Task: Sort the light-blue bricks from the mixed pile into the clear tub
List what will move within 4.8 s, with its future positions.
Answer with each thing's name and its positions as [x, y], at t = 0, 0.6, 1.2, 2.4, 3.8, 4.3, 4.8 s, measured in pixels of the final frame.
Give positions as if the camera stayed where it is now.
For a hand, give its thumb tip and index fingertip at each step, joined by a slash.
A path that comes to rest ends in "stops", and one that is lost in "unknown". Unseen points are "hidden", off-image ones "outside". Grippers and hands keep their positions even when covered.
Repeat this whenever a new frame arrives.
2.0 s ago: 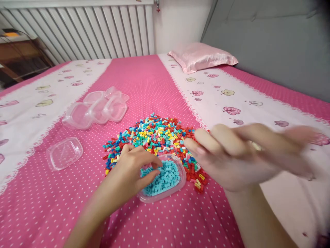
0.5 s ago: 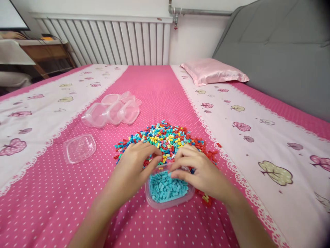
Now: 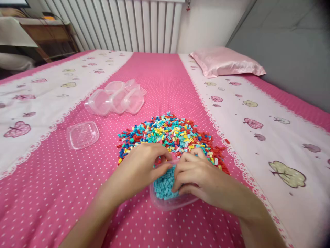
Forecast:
left hand: [170, 162]/[172, 164] [163, 166]/[169, 167] [167, 161]/[166, 169] [141, 148]/[144, 152] [138, 146]/[141, 150] [139, 148]/[141, 151] [154, 154]/[158, 154]
right hand: [176, 189]/[176, 196] [163, 192]/[165, 198] [163, 188]/[169, 195] [170, 178]/[165, 189] [182, 160]/[176, 165] [183, 159]/[176, 163] [181, 157]/[174, 158]

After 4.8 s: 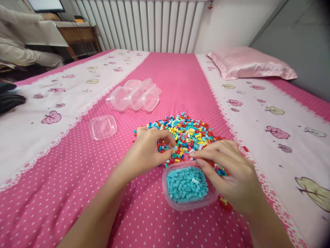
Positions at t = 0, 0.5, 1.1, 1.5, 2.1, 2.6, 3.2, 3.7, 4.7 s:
light-blue brick: [172, 149] [187, 166] hidden hidden hidden hidden hidden hidden hidden
left hand: [170, 150]/[173, 151] [185, 164]/[185, 163] [185, 165]/[184, 166] [183, 165]/[182, 165] [184, 161]/[182, 166] [164, 136]/[168, 141] [160, 145]/[161, 148] [162, 145]/[162, 149] [177, 141]/[180, 145]
right hand: [199, 156]/[192, 157] [189, 164]/[191, 168] [195, 175]/[196, 180] [187, 178]/[188, 181] [176, 177]/[181, 184] [176, 178]/[179, 186] [180, 176]/[180, 186] [179, 176]/[178, 182] [189, 162]/[191, 167]

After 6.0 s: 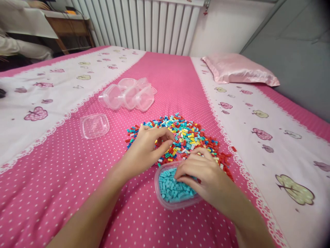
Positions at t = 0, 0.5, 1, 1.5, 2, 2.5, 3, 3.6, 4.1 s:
left hand: [173, 141]/[173, 146] [173, 144]/[173, 148] [169, 137]/[170, 143] [171, 143]/[174, 147] [173, 145]/[174, 149] [173, 145]/[174, 149] [172, 144]/[173, 148] [164, 140]/[166, 142] [176, 147]/[176, 147]
right hand: [175, 174]/[178, 183] [172, 183]/[175, 191] [172, 182]/[177, 190] [172, 185]/[177, 190] [173, 177]/[176, 183] [176, 174]/[177, 180] [174, 175]/[177, 182] [184, 164]/[182, 169] [211, 144]/[203, 142]

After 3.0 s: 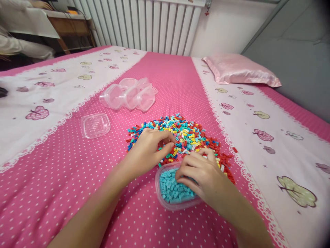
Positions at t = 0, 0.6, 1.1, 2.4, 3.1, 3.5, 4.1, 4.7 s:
clear tub of light-blue bricks: [179, 185] [179, 185] [179, 185] [183, 187] [182, 190] [181, 193] stops
left hand: [172, 144]/[174, 148] [165, 140]/[167, 142] [176, 148]/[177, 147] [176, 153]/[174, 154] [168, 144]/[170, 145] [166, 139]/[166, 139] [170, 142]/[169, 141] [180, 148]/[178, 150]
right hand: [174, 176]/[178, 182] [185, 164]/[183, 169] [212, 144]/[204, 142] [187, 151]/[185, 160] [183, 152]/[180, 161] [183, 157]/[177, 161] [185, 152]/[177, 149] [200, 143]/[193, 140]

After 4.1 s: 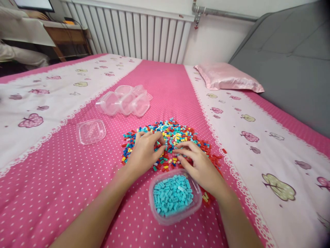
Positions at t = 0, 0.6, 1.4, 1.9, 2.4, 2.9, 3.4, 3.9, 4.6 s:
light-blue brick: hidden hidden [183, 149] [183, 147] [183, 148] [201, 156] [184, 175] hidden hidden
left hand: [164, 146]/[163, 146] [174, 151]/[172, 153] [191, 187]/[189, 189] [186, 189]/[194, 192] [189, 189]/[195, 198] [179, 164]/[184, 166] [177, 170]/[175, 172] stops
right hand: [178, 156]/[171, 152] [191, 146]/[185, 144] [186, 148]/[184, 148] [186, 148]/[183, 147] [185, 148]/[182, 146] [199, 155]/[198, 154] [183, 174]/[184, 176] [184, 178]/[184, 183] [182, 175]/[191, 184]

